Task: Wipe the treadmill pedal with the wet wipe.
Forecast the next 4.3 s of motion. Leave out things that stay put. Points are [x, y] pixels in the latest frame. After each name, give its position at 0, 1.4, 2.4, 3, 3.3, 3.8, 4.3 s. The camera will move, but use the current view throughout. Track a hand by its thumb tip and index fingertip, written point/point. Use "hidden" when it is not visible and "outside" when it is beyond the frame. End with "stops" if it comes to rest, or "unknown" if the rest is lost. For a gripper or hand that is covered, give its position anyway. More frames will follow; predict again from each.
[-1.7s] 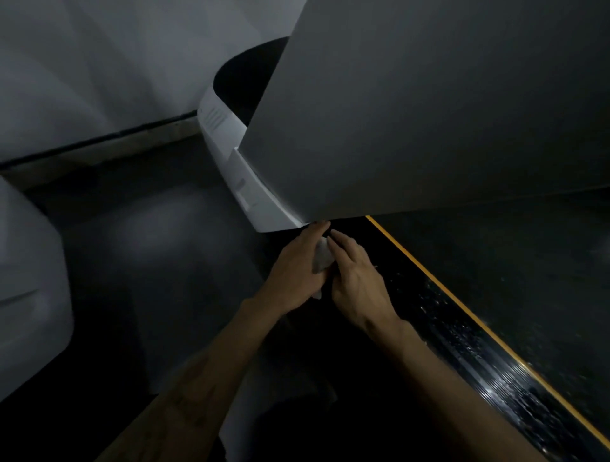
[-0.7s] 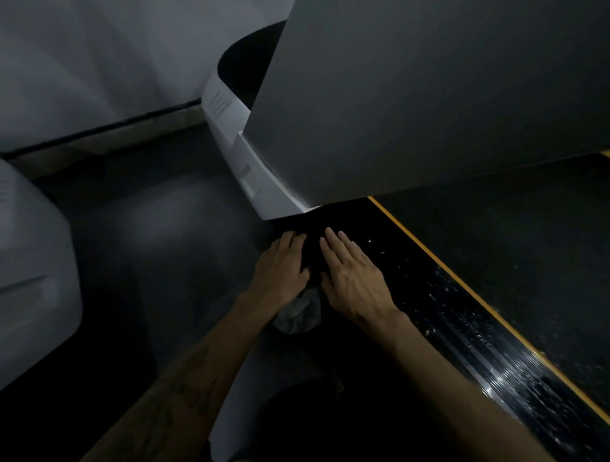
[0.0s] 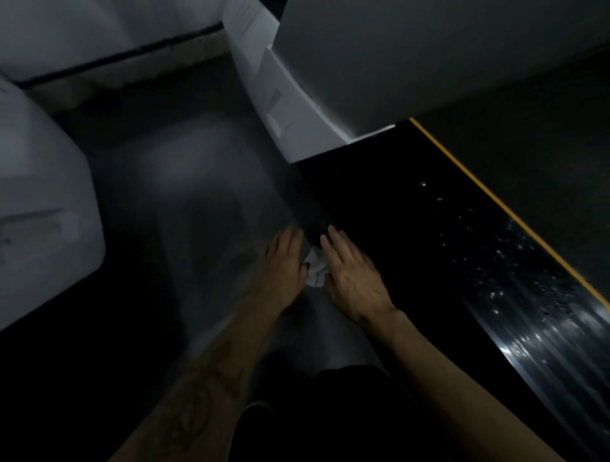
white wet wipe: [315, 268] [323, 265] [307, 242] [391, 200] [384, 202] [383, 168] [383, 157]
left hand: [306, 260]/[297, 225] [290, 296]/[281, 269] [298, 249]/[286, 219] [351, 200]/[344, 168] [363, 212]/[365, 182] [344, 207]/[343, 161] [346, 213]/[341, 163]
right hand: [328, 273]/[328, 236] [312, 290]/[314, 285] [314, 239]/[320, 234] [435, 171]/[433, 174] [397, 181]/[394, 171] [348, 200]/[348, 162] [354, 178]/[355, 151]

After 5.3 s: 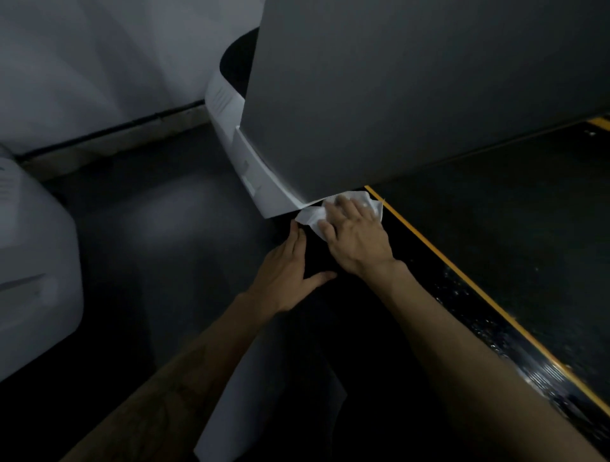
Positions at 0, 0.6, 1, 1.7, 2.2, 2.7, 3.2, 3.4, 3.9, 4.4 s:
white wet wipe: [341, 211] [351, 201] [351, 201] [345, 206] [347, 209] [357, 214] [367, 215] [360, 211] [361, 220] [368, 225]
left hand: [335, 271]/[304, 221] [342, 276]/[302, 222] [342, 275]/[302, 222] [342, 276]/[302, 221] [342, 276]/[300, 224] [334, 274]/[300, 222] [332, 260]/[308, 215] [332, 254]/[310, 215] [331, 252]/[317, 216] [332, 251]/[316, 217]
right hand: [322, 221]/[330, 206] [334, 207]/[339, 195] [342, 209]/[340, 198] [329, 218]/[336, 200] [334, 224]/[337, 199] [346, 227]/[353, 204] [358, 228]/[362, 208] [347, 221]/[351, 207] [349, 232]/[359, 204] [354, 241]/[366, 212]

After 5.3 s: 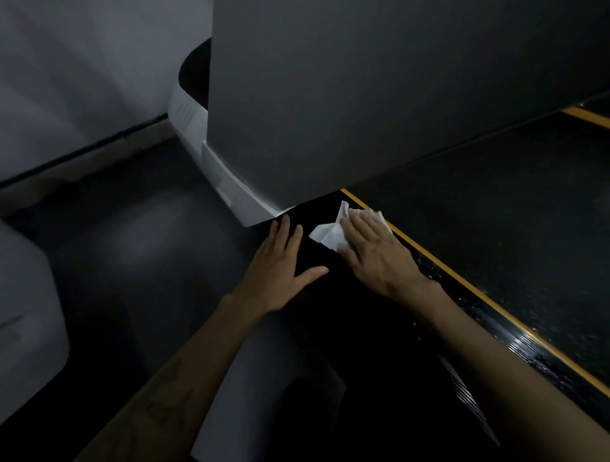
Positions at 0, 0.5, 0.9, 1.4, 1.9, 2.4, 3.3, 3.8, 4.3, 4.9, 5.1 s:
white wet wipe: [348, 228] [340, 224] [347, 229] [352, 224] [349, 230] [356, 223] [354, 222] [344, 222] [339, 234] [341, 246] [333, 237]
right hand: [342, 243]/[347, 213] [332, 238]/[338, 208] [341, 243]/[345, 213] [345, 237]/[351, 209] [358, 246]/[336, 221] [349, 234]/[345, 220] [335, 229]/[345, 204] [323, 228]/[333, 205] [316, 243]/[326, 217] [322, 259]/[325, 234] [316, 252]/[319, 233]

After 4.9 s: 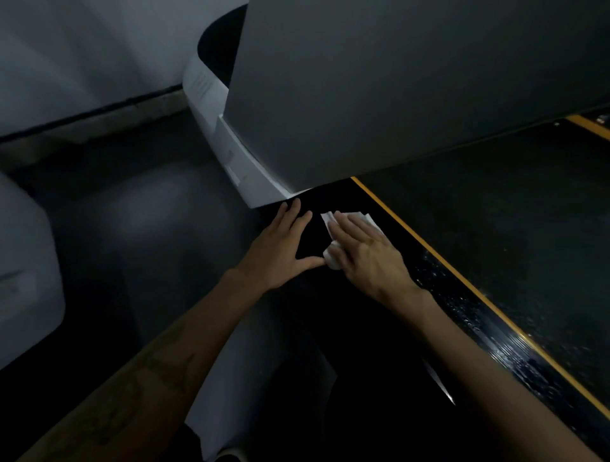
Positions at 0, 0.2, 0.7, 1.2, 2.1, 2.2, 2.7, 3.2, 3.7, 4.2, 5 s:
white wet wipe: [349, 235] [341, 226] [340, 238] [345, 248] [355, 247] [349, 236] [347, 243] [355, 249] [357, 255] stops
left hand: [323, 257]/[306, 207] [322, 254]/[306, 207] [320, 254]/[305, 208] [320, 254]/[307, 207] [316, 246]/[306, 208] [315, 245]/[306, 208] [317, 240]/[310, 209] [324, 231]/[321, 207] [325, 232]/[327, 209] stops
right hand: [330, 245]/[334, 221] [323, 238]/[327, 220] [329, 255]/[327, 230] [334, 256]/[330, 228] [345, 262]/[340, 222] [333, 254]/[334, 216] [333, 260]/[333, 225] [340, 267]/[340, 238] [338, 271]/[341, 241] [346, 272]/[350, 242] [343, 266]/[349, 240]

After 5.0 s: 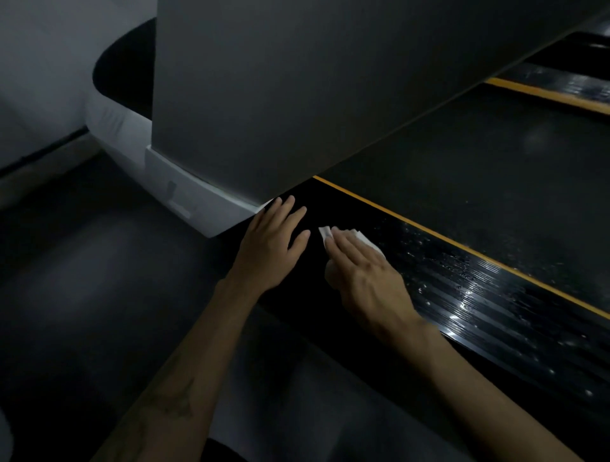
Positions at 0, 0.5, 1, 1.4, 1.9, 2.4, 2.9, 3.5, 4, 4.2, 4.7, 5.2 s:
white wet wipe: [349, 248] [350, 241] [345, 229] [353, 239] [344, 229] [344, 231] [359, 236] [352, 214] [354, 222] [364, 238] [381, 233] [376, 229]
left hand: [305, 232]/[301, 209] [307, 232]/[302, 210] [307, 232]/[303, 210] [307, 232]/[302, 210] [307, 231]/[301, 209] [307, 230]/[302, 210] [309, 229]/[305, 210] [310, 230]/[305, 210] [317, 230]/[308, 207] [314, 229]/[309, 204] [315, 229]/[311, 205] [319, 231]/[315, 209]
right hand: [335, 263]/[330, 236] [333, 248]/[335, 224] [329, 230]/[331, 206] [340, 258]/[337, 231] [331, 247]/[327, 210] [328, 242]/[327, 217] [345, 248]/[344, 221] [336, 219]/[338, 206] [337, 227]/[341, 208] [352, 245]/[353, 223] [364, 240]/[368, 216] [358, 232]/[364, 216]

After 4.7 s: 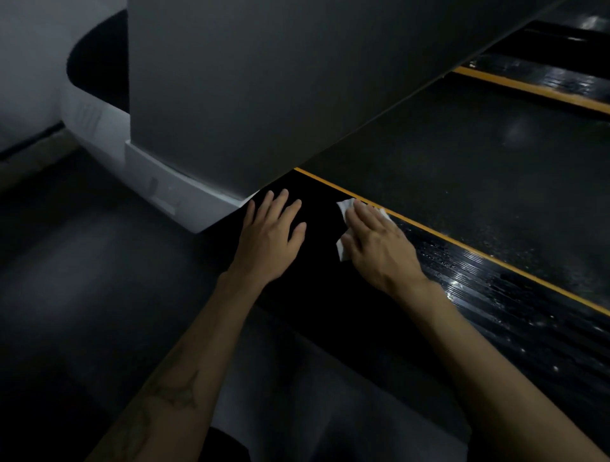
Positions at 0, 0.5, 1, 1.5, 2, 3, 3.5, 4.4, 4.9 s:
white wet wipe: [363, 224] [359, 220] [353, 221] [351, 225] [344, 237] [351, 256] [354, 260] [356, 258] [361, 257]
left hand: [299, 221]/[295, 197] [303, 223]/[299, 201] [304, 223]/[301, 199] [304, 225]/[302, 201] [304, 227]/[302, 201] [304, 228]/[303, 203] [305, 228]/[303, 203] [300, 224]/[303, 202] [315, 230]/[314, 205]
right hand: [347, 231]/[351, 207] [341, 223]/[347, 207] [338, 224]/[342, 208] [335, 227]/[338, 205] [327, 243]/[331, 220] [342, 277]/[337, 246] [343, 280]/[340, 249] [347, 280]/[342, 247] [349, 278]/[349, 244]

